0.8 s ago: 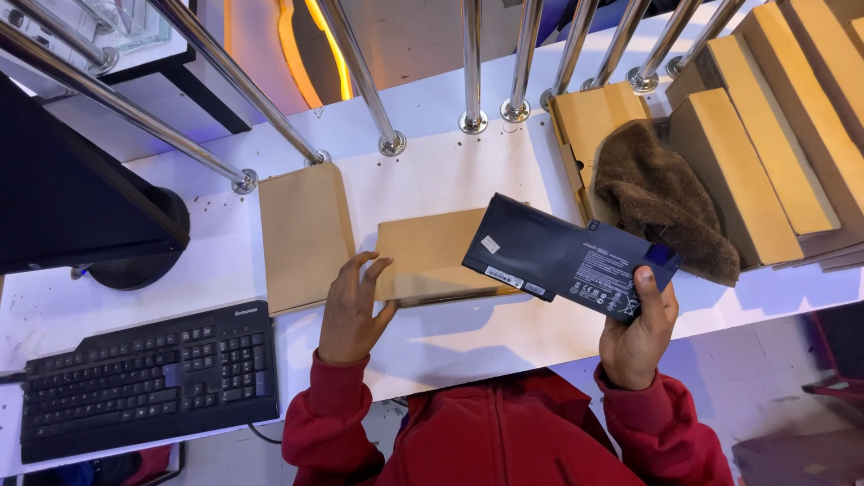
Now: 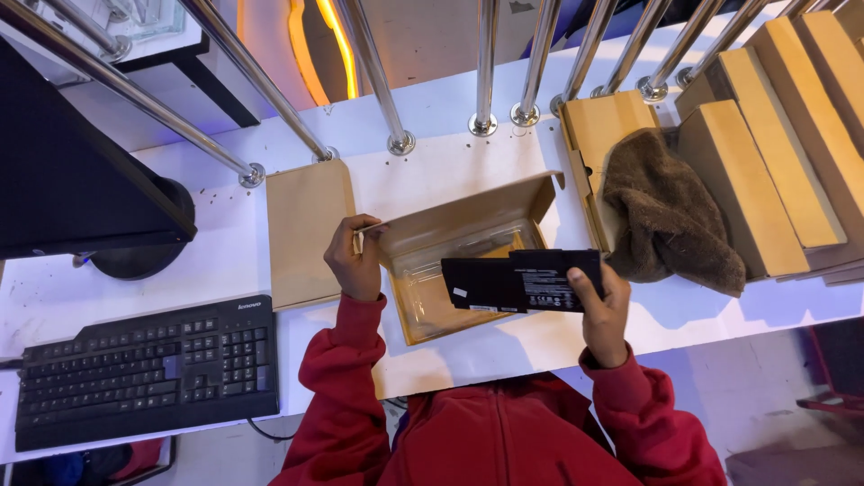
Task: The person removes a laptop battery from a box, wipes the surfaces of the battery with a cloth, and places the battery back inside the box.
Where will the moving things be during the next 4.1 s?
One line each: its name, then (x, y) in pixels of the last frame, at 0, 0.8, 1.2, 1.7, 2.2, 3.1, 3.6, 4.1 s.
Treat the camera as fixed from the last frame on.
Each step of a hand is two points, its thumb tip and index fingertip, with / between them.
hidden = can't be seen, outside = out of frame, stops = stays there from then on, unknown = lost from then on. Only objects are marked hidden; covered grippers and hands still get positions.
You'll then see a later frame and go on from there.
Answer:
black laptop battery: (520, 282) (477, 279) (478, 281) (476, 281) (480, 268) stops
brown cardboard box with hinged lid: (466, 263) (472, 263) (474, 262) (474, 262) (479, 265) (480, 264) (479, 249) (480, 231)
left hand: (379, 217)/(380, 225) (392, 213)/(392, 221) (393, 212)/(391, 219) (394, 217)/(391, 222) (381, 240)/(377, 229) (415, 256)/(388, 212) (406, 249)/(404, 233) (405, 227)/(401, 208)
right hand: (575, 269)/(575, 279) (518, 250)/(530, 242) (519, 272)/(536, 245) (525, 285)/(524, 257) (574, 221)/(600, 180) (585, 201)/(572, 182) (586, 185)/(573, 167) (586, 184)/(574, 165)

